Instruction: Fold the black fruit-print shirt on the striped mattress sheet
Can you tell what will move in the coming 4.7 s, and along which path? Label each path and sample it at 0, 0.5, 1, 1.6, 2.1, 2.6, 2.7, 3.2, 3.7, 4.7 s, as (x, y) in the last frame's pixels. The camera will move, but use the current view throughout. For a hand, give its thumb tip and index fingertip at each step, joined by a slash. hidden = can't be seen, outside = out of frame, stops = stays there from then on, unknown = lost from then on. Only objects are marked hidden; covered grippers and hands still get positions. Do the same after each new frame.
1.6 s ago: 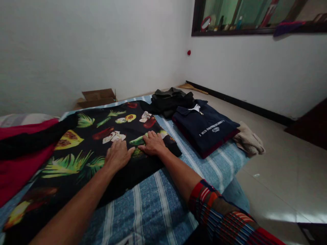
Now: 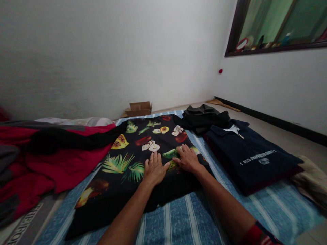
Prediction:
black fruit-print shirt: (141, 160) (141, 160) (141, 160) (141, 160) (141, 160) (141, 160) (141, 160) (141, 160) (141, 160) (154, 140)
right hand: (174, 158)/(177, 148) (179, 156)/(183, 146) (179, 151)/(184, 144) (177, 153)/(182, 145) (177, 153)/(182, 145) (177, 154)/(182, 145) (177, 154)/(181, 145) (177, 156)/(180, 147) (183, 154)/(186, 151) (193, 153)/(193, 156)

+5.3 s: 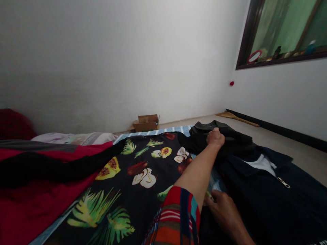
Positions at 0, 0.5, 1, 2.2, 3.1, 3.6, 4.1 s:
black fruit-print shirt: (138, 189) (140, 189) (138, 193) (137, 193) (135, 198) (131, 199) (130, 195)
left hand: (221, 136)/(222, 132) (164, 118)/(166, 112) (135, 143)/(137, 134) (116, 158)/(119, 150) (160, 162)/(157, 163) (171, 161)/(167, 160) (169, 149)/(166, 151)
right hand: (208, 197)/(207, 206) (208, 209)/(204, 201) (187, 228)/(187, 211) outside/(154, 228) (164, 239)/(157, 235) (162, 240)/(154, 239) (159, 240)/(152, 240)

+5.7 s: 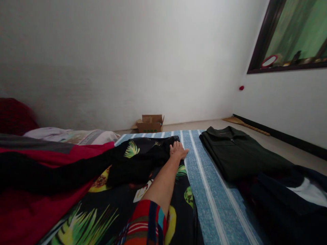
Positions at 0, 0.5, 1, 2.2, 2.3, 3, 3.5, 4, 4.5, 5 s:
black fruit-print shirt: (139, 199) (140, 199) (136, 207) (128, 231) (127, 233) (125, 239) (128, 244) outside outside outside
left hand: (188, 149)/(181, 143) (188, 148)/(181, 143) (191, 165)/(184, 156) (181, 191)/(180, 178) (181, 186)/(180, 173) (178, 181)/(177, 170) (177, 200)/(178, 186) (164, 238)/(151, 211) outside/(152, 232) outside

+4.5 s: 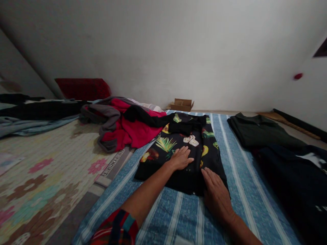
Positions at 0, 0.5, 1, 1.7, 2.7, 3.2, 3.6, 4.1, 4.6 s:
black fruit-print shirt: (182, 151) (182, 151) (187, 149) (185, 150) (189, 154) (188, 152) stops
left hand: (194, 159)/(190, 151) (191, 165)/(191, 159) (190, 164)/(191, 159) (199, 178)/(198, 167) (154, 146)/(153, 149) (161, 136)/(159, 140) (161, 136)/(159, 136) (194, 147)/(194, 142) (215, 161)/(211, 151)
right hand: (211, 187)/(202, 172) (218, 185)/(212, 171) (250, 188)/(253, 184) (234, 164)/(239, 164) (234, 151)/(233, 157) unknown

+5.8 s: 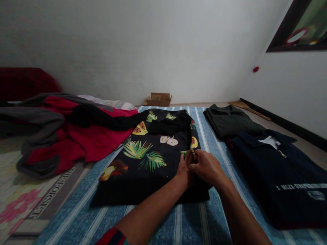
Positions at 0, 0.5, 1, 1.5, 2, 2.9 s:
left hand: (200, 170)/(202, 156) (202, 193)/(207, 177) (179, 208)/(183, 208) (181, 166)/(176, 170) (183, 172)/(179, 167) (186, 174)/(185, 168)
right hand: (194, 164)/(195, 161) (184, 172)/(183, 167) (179, 176)/(182, 174) (183, 186)/(177, 186) (180, 186)/(177, 187) (183, 180)/(181, 163)

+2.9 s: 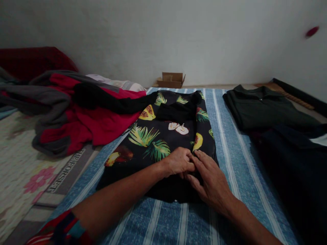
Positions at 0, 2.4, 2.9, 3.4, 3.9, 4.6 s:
black fruit-print shirt: (169, 140) (166, 131) (167, 133) (163, 136) stops
left hand: (195, 170)/(194, 163) (202, 113)/(197, 108) (206, 120)/(200, 113) (212, 135)/(203, 124) (212, 143)/(204, 130) (206, 159)/(203, 142)
right hand: (191, 176)/(190, 157) (185, 162)/(181, 158) (183, 168)/(179, 160) (176, 181)/(178, 162) (179, 179)/(182, 162) (184, 126)/(185, 119)

